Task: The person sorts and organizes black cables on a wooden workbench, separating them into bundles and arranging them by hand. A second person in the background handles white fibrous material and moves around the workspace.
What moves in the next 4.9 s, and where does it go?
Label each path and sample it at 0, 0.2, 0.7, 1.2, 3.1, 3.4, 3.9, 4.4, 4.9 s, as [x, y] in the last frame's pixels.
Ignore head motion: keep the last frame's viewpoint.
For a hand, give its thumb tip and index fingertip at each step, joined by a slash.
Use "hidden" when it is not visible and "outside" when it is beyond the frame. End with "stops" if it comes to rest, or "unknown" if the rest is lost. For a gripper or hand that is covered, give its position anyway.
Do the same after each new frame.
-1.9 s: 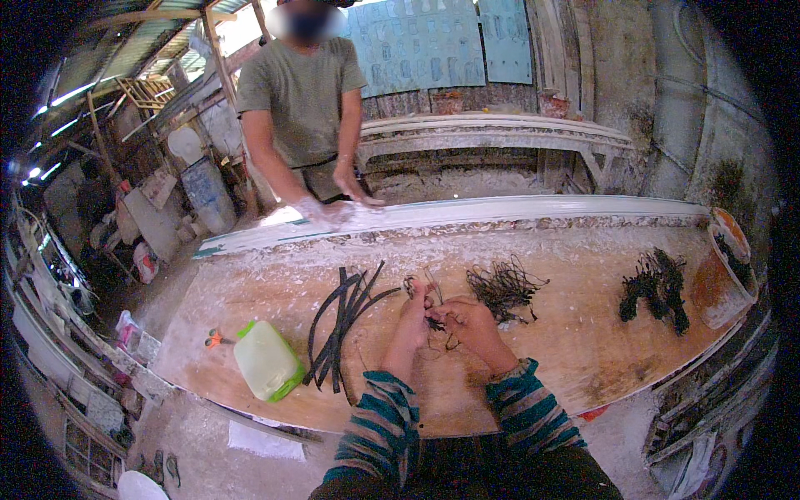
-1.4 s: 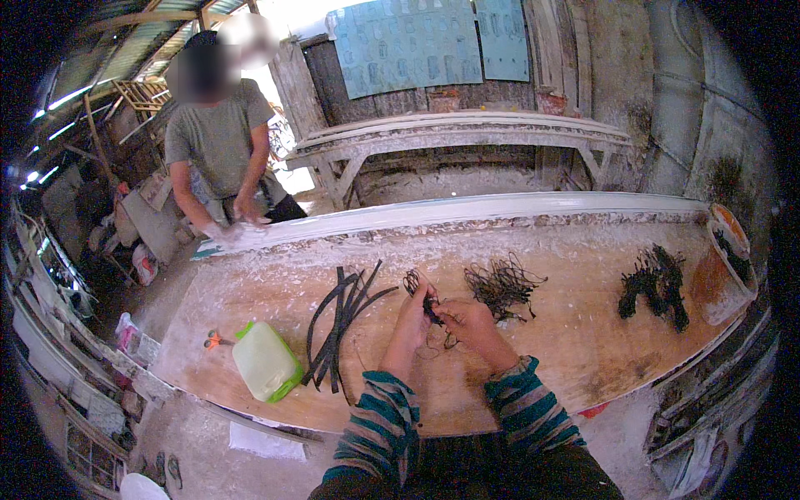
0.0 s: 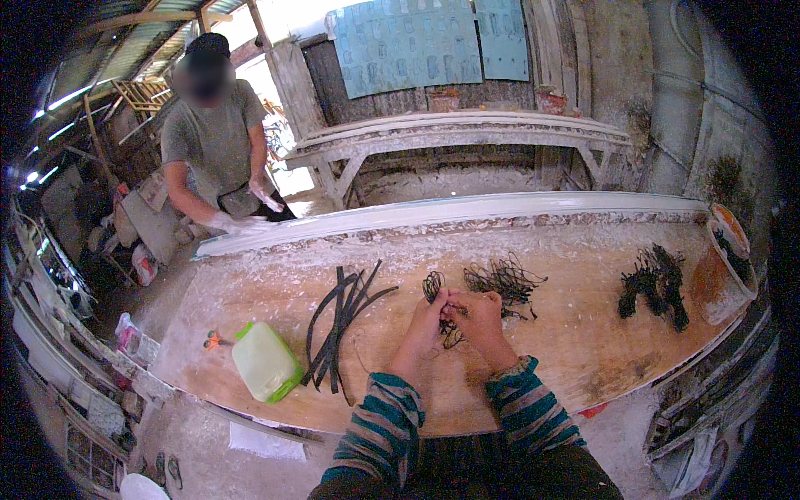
bundle of black cord loops: [439, 301] [422, 297] [400, 294] [401, 294] [401, 300] [413, 295] [450, 304] [405, 293] [400, 295]
left hand: [443, 287]/[456, 294] [421, 283]/[435, 289] [395, 277]/[406, 275] [398, 277]/[411, 277] [397, 280]/[406, 287] [422, 280]/[427, 286] [466, 302]/[467, 307] [404, 277]/[415, 288] [395, 279]/[406, 277]
right hand: [449, 308]/[449, 301] [454, 306]/[454, 300] [476, 306]/[468, 302] [477, 309]/[471, 303] [469, 324]/[463, 312] [464, 300]/[465, 294] [464, 295]/[461, 296] [472, 318]/[467, 309] [473, 319]/[470, 313]

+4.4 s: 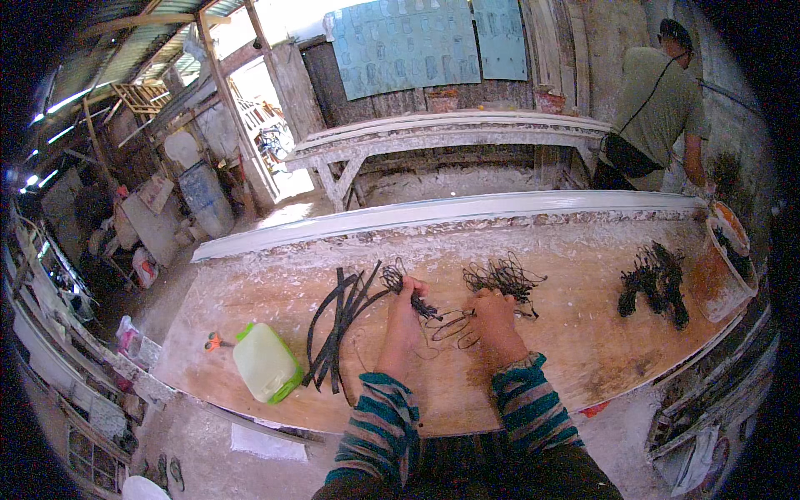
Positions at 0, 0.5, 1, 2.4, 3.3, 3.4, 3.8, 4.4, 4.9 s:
bundle of black cord loops: [408, 292] [403, 295] [405, 294] [414, 295] [397, 296] [397, 295] [421, 296] [415, 297] [428, 298]
left hand: [406, 277]/[418, 287] [397, 278]/[408, 276] [399, 278]/[412, 277] [414, 279]/[425, 278] [395, 279]/[405, 277] [391, 279]/[401, 275] [424, 281]/[436, 282] [415, 282]/[423, 286] [429, 283]/[438, 286]
right hand: [474, 318]/[470, 309] [475, 319]/[473, 312] [475, 315]/[476, 315] [462, 310]/[461, 306] [478, 305]/[477, 303] [478, 302]/[477, 300] [453, 303]/[454, 298] [463, 304]/[458, 297] [493, 329]/[492, 321]

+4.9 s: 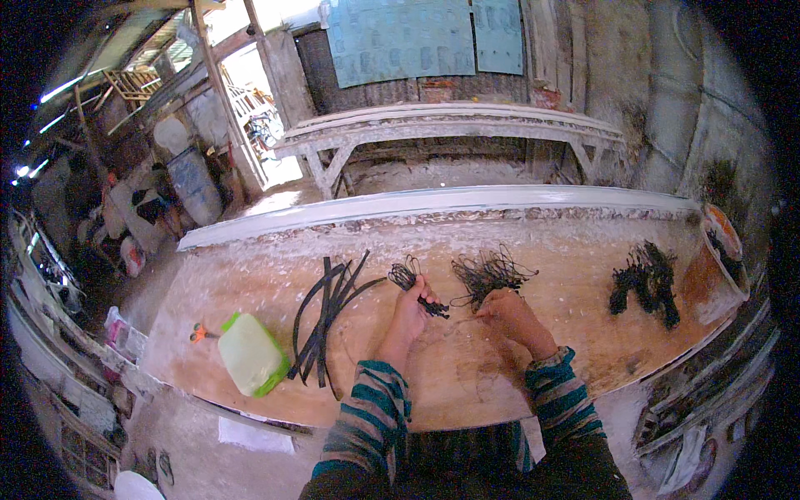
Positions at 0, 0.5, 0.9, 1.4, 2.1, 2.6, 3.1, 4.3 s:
bundle of black cord loops: [416, 289] [426, 291] [421, 288] [424, 292] [449, 299] [422, 290] [413, 288] [420, 289]
left hand: [418, 274]/[427, 277] [434, 281]/[440, 287] [422, 276]/[432, 282] [427, 279]/[436, 285] [461, 290]/[467, 297] [424, 276]/[437, 279] [408, 272]/[424, 276] [423, 275]/[432, 278]
right hand: [483, 321]/[481, 314] [441, 306]/[445, 303] [499, 286]/[497, 276] [495, 281]/[498, 278] [460, 294]/[461, 291] [484, 287]/[488, 281] [483, 298]/[488, 294] [472, 287]/[474, 276]

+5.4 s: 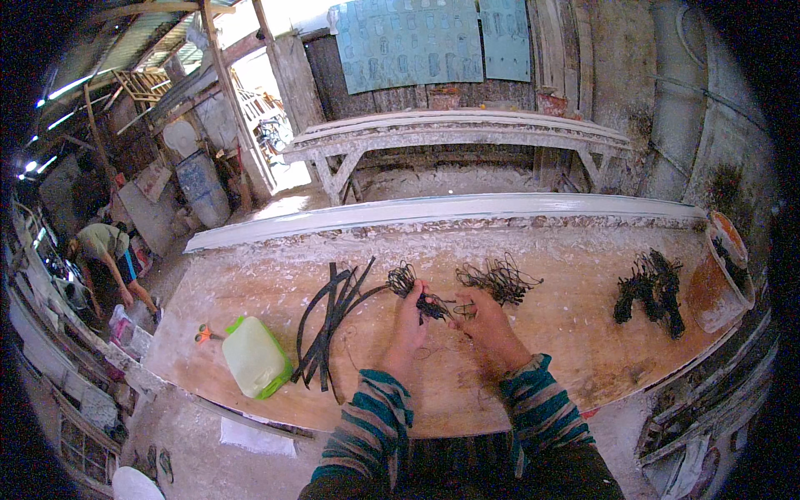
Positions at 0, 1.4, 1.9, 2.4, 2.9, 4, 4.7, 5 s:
bundle of black cord loops: [414, 292] [409, 294] [442, 300] [421, 296] [412, 294] [444, 302] [439, 301] [432, 298]
left hand: [415, 281]/[424, 283] [411, 279]/[421, 282] [450, 294]/[458, 294] [422, 283]/[432, 287] [411, 281]/[420, 283] [452, 293]/[462, 300] [451, 295]/[451, 306] [439, 290]/[443, 292]
right hand: [454, 319]/[459, 298] [472, 298]/[480, 298] [454, 311]/[459, 312] [462, 304]/[463, 296] [463, 321]/[458, 302] [454, 313]/[454, 307] [469, 301]/[473, 301] [488, 303]/[496, 291]

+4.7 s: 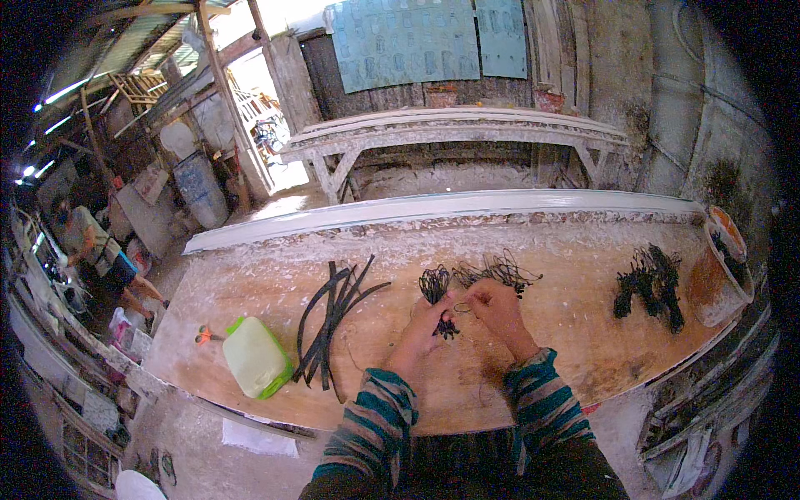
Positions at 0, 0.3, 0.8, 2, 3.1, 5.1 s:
bundle of black cord loops: [439, 297] [432, 295] [426, 295] [423, 297] stops
left hand: [451, 292]/[451, 303] [439, 287]/[443, 288] [437, 290]/[437, 277] [427, 283]/[439, 280] [416, 279]/[426, 286] [426, 283]/[434, 286]
right hand: [469, 298]/[473, 297] [488, 299]/[495, 287] [480, 312]/[488, 296] [482, 294]/[483, 289] [461, 304]/[462, 300] [485, 284]/[489, 280]

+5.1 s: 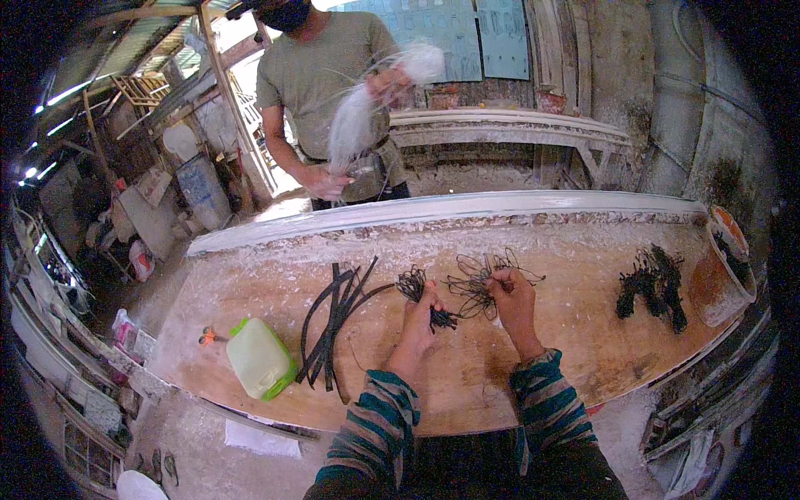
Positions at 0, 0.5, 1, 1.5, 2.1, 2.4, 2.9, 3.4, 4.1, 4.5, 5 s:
bundle of black cord loops: [424, 297] [433, 297] [418, 293] [400, 291] [434, 297] [436, 297] [432, 296] [442, 299] [430, 297] stops
left hand: [431, 284]/[438, 286] [439, 285]/[442, 296] [419, 278]/[428, 279] [392, 275]/[403, 281] [442, 285]/[448, 290] [444, 285]/[449, 288] [438, 286]/[445, 296] [444, 289]/[456, 292] [432, 283]/[439, 292] stops
right hand: [489, 285]/[493, 281] [471, 302]/[472, 295] [470, 302]/[468, 289] [479, 303]/[478, 292] [481, 287]/[486, 276] [462, 302]/[464, 291] [459, 306]/[459, 293] [465, 297]/[470, 293] [487, 291]/[486, 285] [513, 290]/[513, 283] [489, 287]/[489, 284]

